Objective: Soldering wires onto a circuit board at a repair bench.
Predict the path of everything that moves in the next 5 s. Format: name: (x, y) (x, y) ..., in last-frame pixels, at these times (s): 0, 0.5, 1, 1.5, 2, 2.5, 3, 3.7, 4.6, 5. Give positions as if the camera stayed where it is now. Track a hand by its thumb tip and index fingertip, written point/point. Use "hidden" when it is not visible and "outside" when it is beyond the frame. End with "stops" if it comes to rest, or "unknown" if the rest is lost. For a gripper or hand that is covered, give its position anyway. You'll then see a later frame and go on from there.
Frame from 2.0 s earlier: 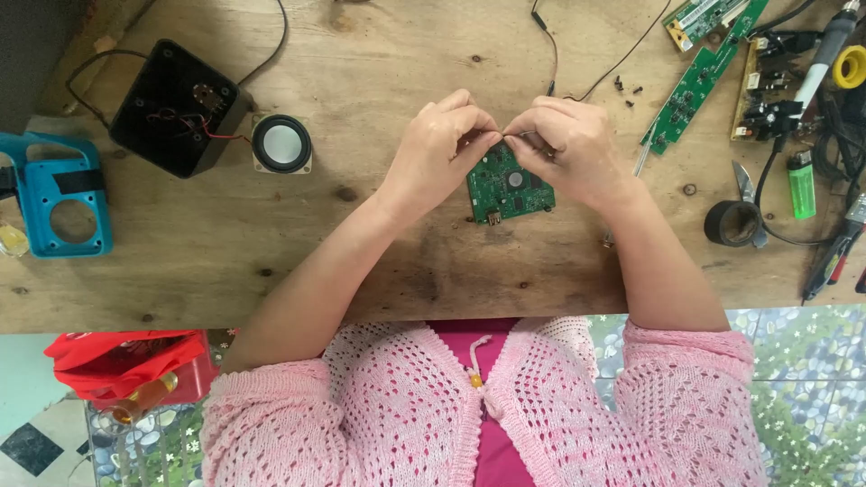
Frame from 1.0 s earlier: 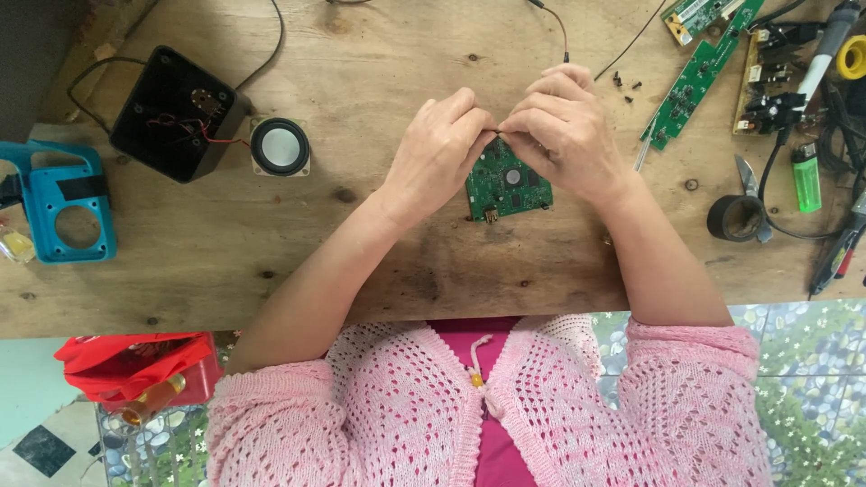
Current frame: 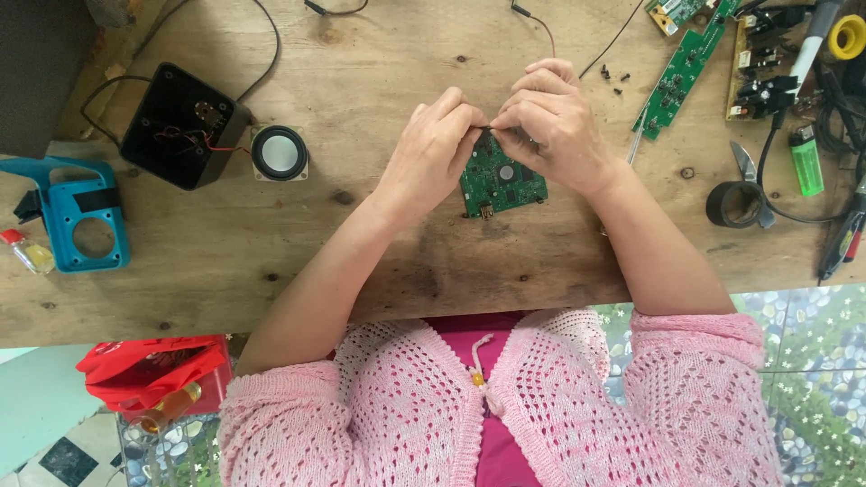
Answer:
thin red and black wire pair: (553, 50) (553, 52) (555, 58) (551, 70) (550, 72) (551, 70) (553, 65) (549, 76) (559, 61) (561, 51)
left hand: (470, 126)/(479, 131) (481, 126)/(479, 132) (484, 127)/(480, 132) (481, 130)/(479, 137) (481, 130)/(479, 139) (481, 134)/(481, 140) (481, 129)/(482, 138) (475, 116)/(475, 150) (484, 119)/(486, 129) (483, 124)/(480, 131)
right hand: (489, 121)/(502, 127) (486, 126)/(497, 129) (493, 124)/(500, 129) (499, 131)/(498, 128) (495, 133)/(499, 134) (496, 134)/(497, 134) (495, 136)/(502, 139) (502, 133)/(505, 138) (496, 128)/(506, 133) (495, 126)/(507, 130)

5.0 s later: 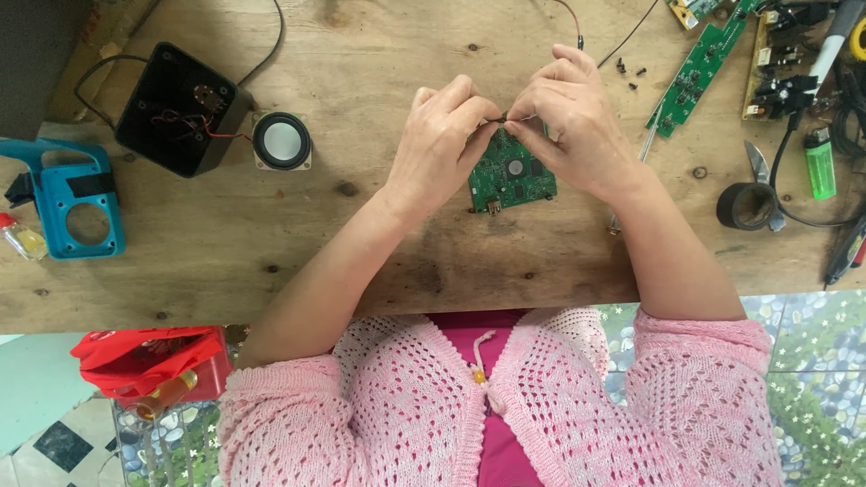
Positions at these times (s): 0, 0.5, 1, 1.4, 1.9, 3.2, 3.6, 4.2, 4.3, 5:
left hand: (493, 116)/(491, 124) (493, 110)/(492, 120) (496, 107)/(489, 135) (495, 122)/(494, 126) (502, 114)/(493, 131) (487, 125)/(486, 132) (489, 115)/(482, 138) stops

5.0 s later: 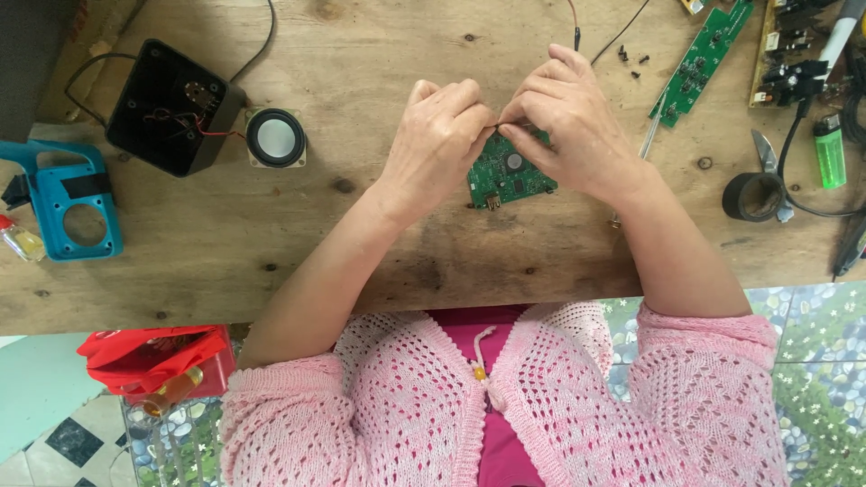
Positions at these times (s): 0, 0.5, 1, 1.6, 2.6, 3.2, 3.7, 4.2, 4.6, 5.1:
thin red and black wire pair: (576, 38) (582, 28) (586, 25) (587, 19) (588, 18) (592, 24) (592, 27) (615, 44) (622, 46) (623, 57)
left hand: (494, 111)/(478, 134) (488, 125)/(490, 127) (484, 122)/(485, 129) (482, 116)/(482, 126) (488, 117)/(486, 128) (473, 96)/(472, 137) (495, 105)/(477, 131) (482, 121)/(484, 130) (494, 113)/(492, 119) (491, 112)/(485, 130)
right hand: (501, 125)/(510, 126) (495, 119)/(509, 121) (492, 111)/(510, 123) (491, 112)/(511, 121) (492, 113)/(507, 120) (502, 114)/(511, 117) (501, 120)/(511, 119) (500, 117)/(510, 122) (493, 112)/(512, 120) (490, 107)/(510, 122)

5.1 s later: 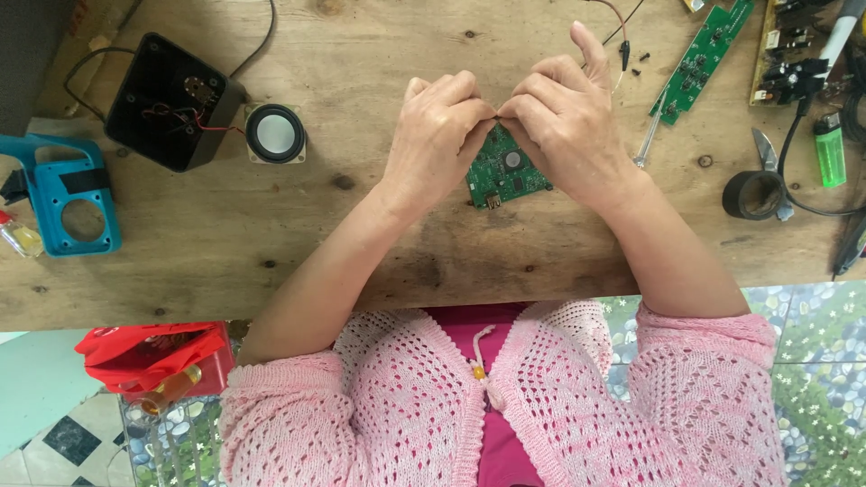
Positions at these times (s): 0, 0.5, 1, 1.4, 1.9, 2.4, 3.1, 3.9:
thin red and black wire pair: (624, 53) (619, 71) (620, 66) (610, 55) (632, 60) (631, 61) (626, 60) (640, 64)
left hand: (491, 109)/(486, 126) (481, 109)/(480, 130) (490, 119)/(492, 123) (487, 123)/(489, 129) (490, 111)/(481, 125) (498, 103)/(475, 130) (489, 104)/(476, 138) (511, 114)/(498, 128)
right hand: (491, 103)/(511, 118) (496, 103)/(502, 113) (498, 90)/(508, 107) (500, 92)/(510, 112) (488, 104)/(509, 112) (505, 89)/(514, 113) (511, 89)/(515, 117) (510, 95)/(519, 115)

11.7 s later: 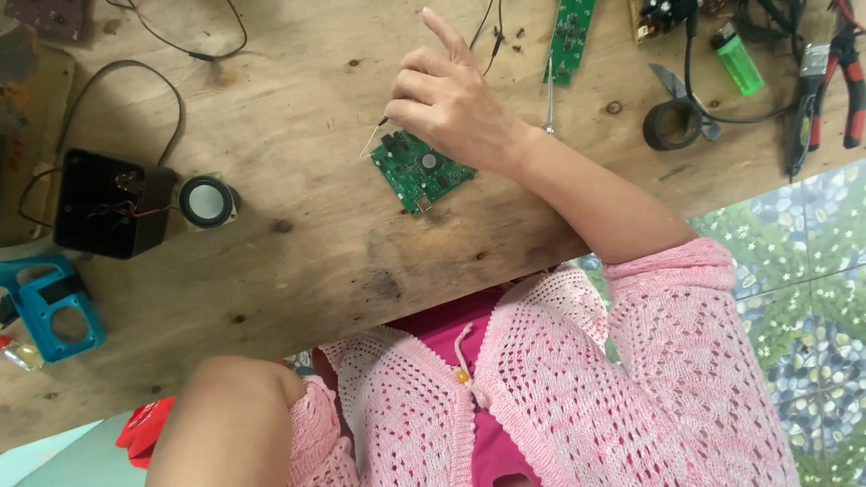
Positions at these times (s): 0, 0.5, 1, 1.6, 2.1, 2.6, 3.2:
thin red and black wire pair: (494, 51) (495, 48) (498, 47) (494, 50) (479, 54) (468, 55) (470, 56)
right hand: (382, 94)/(402, 112) (383, 94)/(394, 105) (384, 93)/(399, 101) (382, 100)/(396, 103) (374, 114)/(382, 110) (373, 126)/(384, 125) (371, 121)/(385, 124)

